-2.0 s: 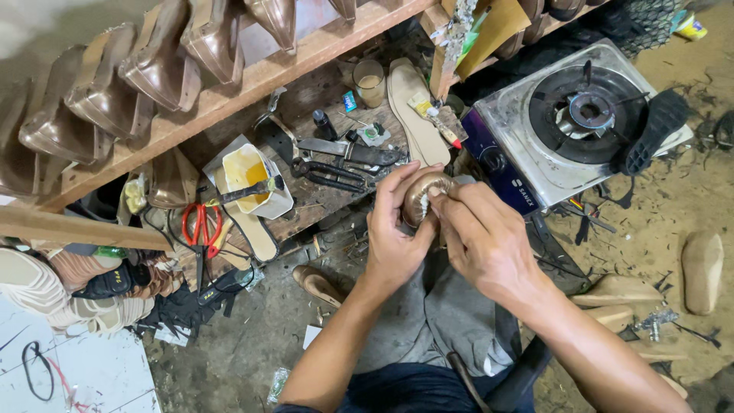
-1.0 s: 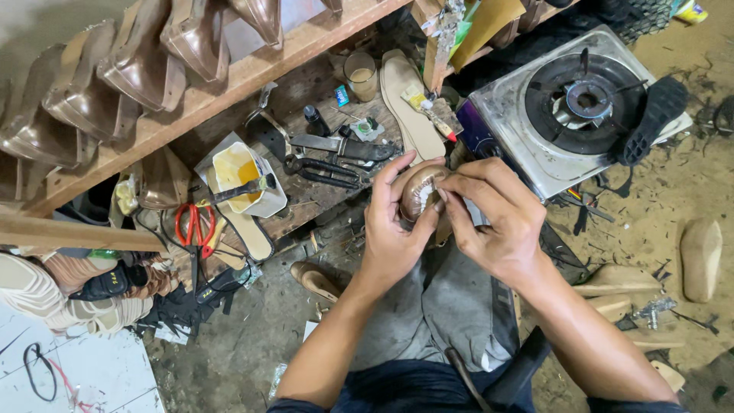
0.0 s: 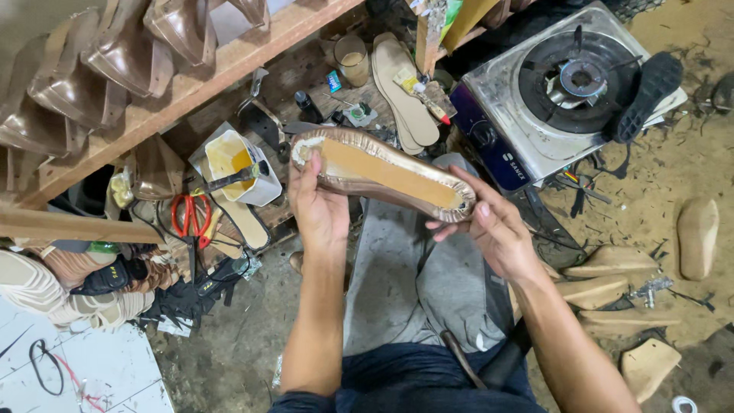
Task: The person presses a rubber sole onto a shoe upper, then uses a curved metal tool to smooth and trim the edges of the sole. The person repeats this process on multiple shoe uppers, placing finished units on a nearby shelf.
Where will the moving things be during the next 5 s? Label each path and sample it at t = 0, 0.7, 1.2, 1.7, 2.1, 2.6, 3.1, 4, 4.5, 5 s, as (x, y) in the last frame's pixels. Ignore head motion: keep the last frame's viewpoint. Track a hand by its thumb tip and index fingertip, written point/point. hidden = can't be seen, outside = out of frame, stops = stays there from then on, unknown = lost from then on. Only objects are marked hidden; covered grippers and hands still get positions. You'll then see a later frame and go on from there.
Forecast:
bronze shoe upper on wooden last: (383, 174) (413, 179) (415, 179) (411, 178) (414, 181) (413, 178) (413, 179) (409, 186) (380, 196) (374, 190)
curved metal tool with black handle: (500, 363) (500, 378) (553, 266) (517, 225) (598, 273) (519, 226) (517, 227) (483, 333) stops
black rubber sole: (645, 96) (645, 96) (645, 96) (645, 96) (645, 96) (645, 96) (645, 96) (645, 96) (645, 96) (666, 113)
left hand: (313, 159)/(305, 138) (377, 172)/(370, 164) (377, 171)/(365, 163) (375, 171)/(362, 163) (376, 174)/(364, 166) (379, 173)/(367, 163) (379, 176)/(366, 165) (375, 176)/(368, 162) (400, 213)/(369, 160) (390, 204)/(348, 154)
right hand: (484, 209)/(456, 171) (521, 379)/(494, 344) (525, 277)/(537, 263) (499, 233)/(507, 224) (540, 263)/(542, 248) (514, 241)/(526, 234) (513, 245)/(521, 237) (444, 226)/(464, 176) (556, 125)/(558, 118) (664, 97)/(687, 89)

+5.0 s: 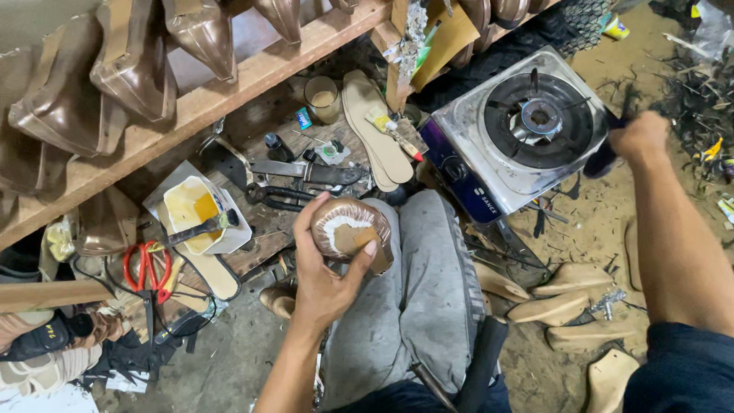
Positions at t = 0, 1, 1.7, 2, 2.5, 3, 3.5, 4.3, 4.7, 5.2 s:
bronze shoe upper on wooden last: (352, 233) (377, 228) (380, 225) (378, 214) (382, 199) (381, 196) (382, 198) (373, 223) (354, 227) (337, 224)
black rubber sole: (610, 143) (569, 80) (498, 196) (419, 254) (400, 255) (398, 255) (400, 256) (390, 280) (381, 286) (353, 280)
left hand: (369, 247)/(323, 197) (389, 238)/(357, 196) (383, 221)/(362, 175) (338, 211)/(374, 171) (396, 212)/(386, 178) (393, 211)/(386, 179) (389, 210)/(386, 182) (394, 238)/(387, 207) (375, 237)/(372, 213) (320, 225)/(317, 207)
right hand: (607, 128)/(625, 120) (557, 102)/(589, 68) (496, 212)/(503, 185) (432, 239)/(418, 229) (418, 237)/(412, 233) (417, 237)/(410, 233) (415, 238)/(409, 236) (404, 254)/(405, 256) (388, 258)/(392, 262) (364, 264)/(367, 275)

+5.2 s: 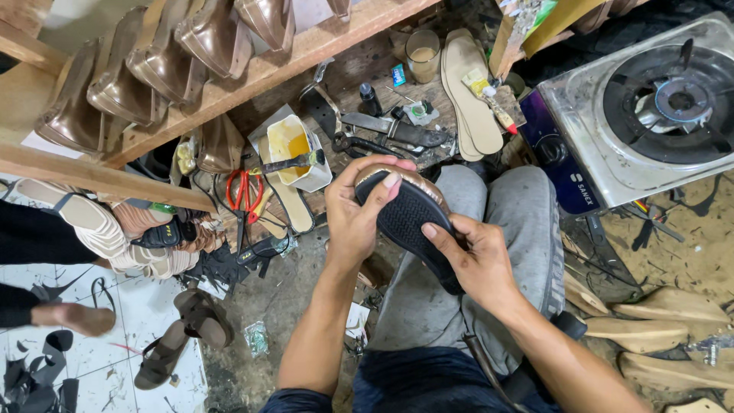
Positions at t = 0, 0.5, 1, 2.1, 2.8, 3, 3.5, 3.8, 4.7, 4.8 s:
bronze shoe upper on wooden last: (411, 184) (412, 180) (420, 181) (486, 208) (482, 255) (483, 255) (482, 263) (482, 266) (470, 274) (470, 256)
black rubber sole: (417, 227) (416, 221) (416, 221) (489, 237) (470, 319) (469, 319) (468, 323) (467, 328) (461, 326) (468, 304)
left hand: (395, 179)/(395, 162) (396, 178)/(394, 158) (407, 200)/(386, 154) (435, 233)/(413, 213) (467, 296)/(458, 272) (467, 294)/(458, 274) (466, 299)/(458, 282) (469, 298)/(458, 284) (488, 303)/(485, 245) (486, 291)/(483, 231)
right hand: (429, 228)/(429, 241) (427, 218)/(432, 229) (428, 225)/(444, 243) (531, 273)/(538, 247) (480, 311)/(510, 278) (479, 312)/(509, 282) (480, 321)/(505, 293) (480, 326)/(504, 300) (472, 330)/(530, 236) (478, 319)/(545, 235)

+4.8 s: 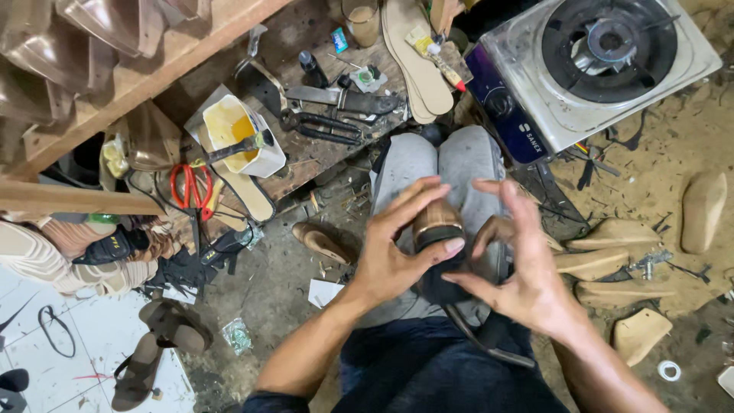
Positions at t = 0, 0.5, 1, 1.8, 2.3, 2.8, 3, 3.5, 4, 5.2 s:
bronze shoe upper on wooden last: (437, 218) (435, 174) (435, 171) (416, 179) (415, 180) (435, 178) (439, 178) (443, 177) (443, 181) (445, 194)
black rubber sole: (440, 264) (429, 207) (427, 208) (417, 204) (416, 203) (435, 205) (439, 205) (445, 203) (450, 206) (446, 212)
left hand: (456, 249)/(446, 191) (436, 220)/(427, 167) (432, 214)/(427, 176) (411, 207)/(394, 170) (407, 201)/(390, 176) (438, 204)/(429, 162) (441, 200)/(431, 162) (440, 199)/(437, 161) (460, 199)/(460, 164) (471, 211)/(466, 179)
right hand: (452, 276)/(504, 186) (436, 215)/(444, 192) (433, 212)/(441, 195) (426, 209)/(437, 195) (425, 203)/(438, 171) (453, 205)/(459, 194) (452, 204)/(461, 191) (463, 202)/(472, 180) (473, 203)/(488, 184) (480, 205)/(480, 179)

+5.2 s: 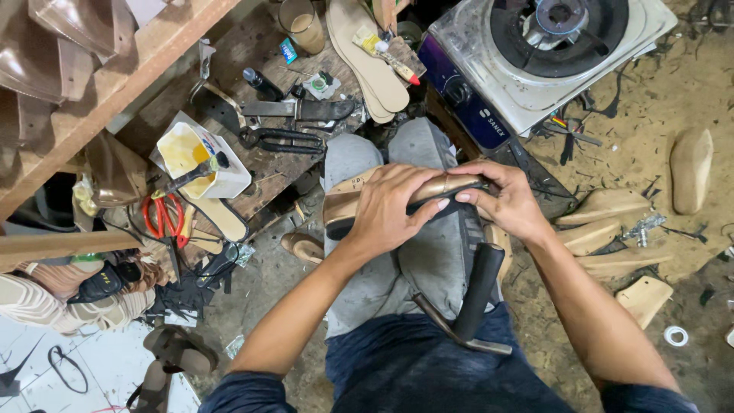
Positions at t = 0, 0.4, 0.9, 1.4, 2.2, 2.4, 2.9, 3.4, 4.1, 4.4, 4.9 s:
bronze shoe upper on wooden last: (419, 189) (418, 187) (386, 165) (394, 186) (399, 183) (395, 182) (393, 178) (387, 183) (397, 181) stops
black rubber sole: (422, 206) (421, 203) (394, 189) (389, 229) (397, 219) (390, 220) (387, 215) (393, 209) (421, 201) stops
left hand: (444, 203)/(436, 172) (442, 204)/(434, 166) (385, 196)/(357, 155) (404, 236)/(395, 187) (391, 228)/(389, 195) (384, 232)/(378, 194) (390, 218)/(381, 193) (364, 221)/(362, 195) (413, 213)/(400, 208) stops
right hand: (457, 195)/(453, 169) (450, 185)/(447, 166) (397, 200)/(415, 140) (409, 228)/(410, 215) (403, 226)/(417, 198) (402, 220)/(412, 202) (399, 212)/(417, 191) (423, 217)/(415, 157) (451, 209)/(437, 164) (448, 208)/(439, 168) (440, 213)/(438, 186)

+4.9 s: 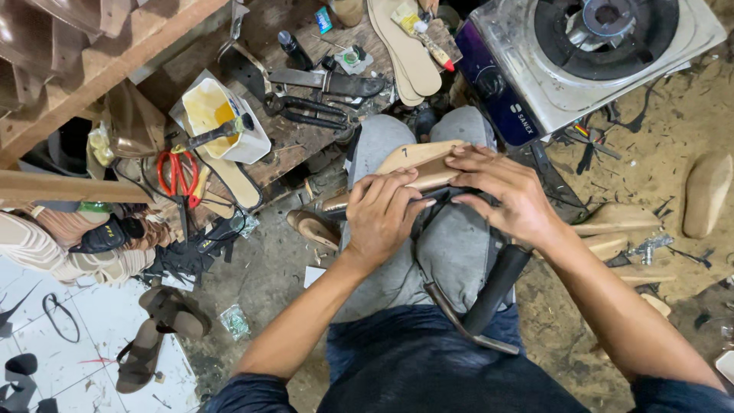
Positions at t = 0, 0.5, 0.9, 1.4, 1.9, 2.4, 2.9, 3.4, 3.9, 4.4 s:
bronze shoe upper on wooden last: (420, 168) (422, 169) (412, 172) (415, 173) (415, 169) (409, 176) (404, 176) (403, 177) (405, 169) (410, 150)
black rubber sole: (436, 195) (436, 194) (417, 199) (422, 198) (414, 198) (413, 202) (402, 206) (403, 205) (406, 192) (395, 183)
left hand: (428, 203)/(415, 195) (429, 201)/(417, 193) (402, 212)/(393, 199) (411, 206)/(395, 200) (401, 209)/(393, 193) (401, 210)/(392, 200) (399, 216)/(389, 183) (392, 207)/(388, 179) (354, 179)/(360, 166) (350, 135)/(339, 99)
right hand: (455, 205)/(457, 178) (451, 200)/(454, 177) (436, 210)/(438, 191) (432, 201)/(446, 184) (427, 201)/(427, 175) (416, 207)/(418, 178) (408, 213)/(406, 180) (414, 205)/(408, 174) (431, 207)/(415, 149) (421, 239)/(421, 184)

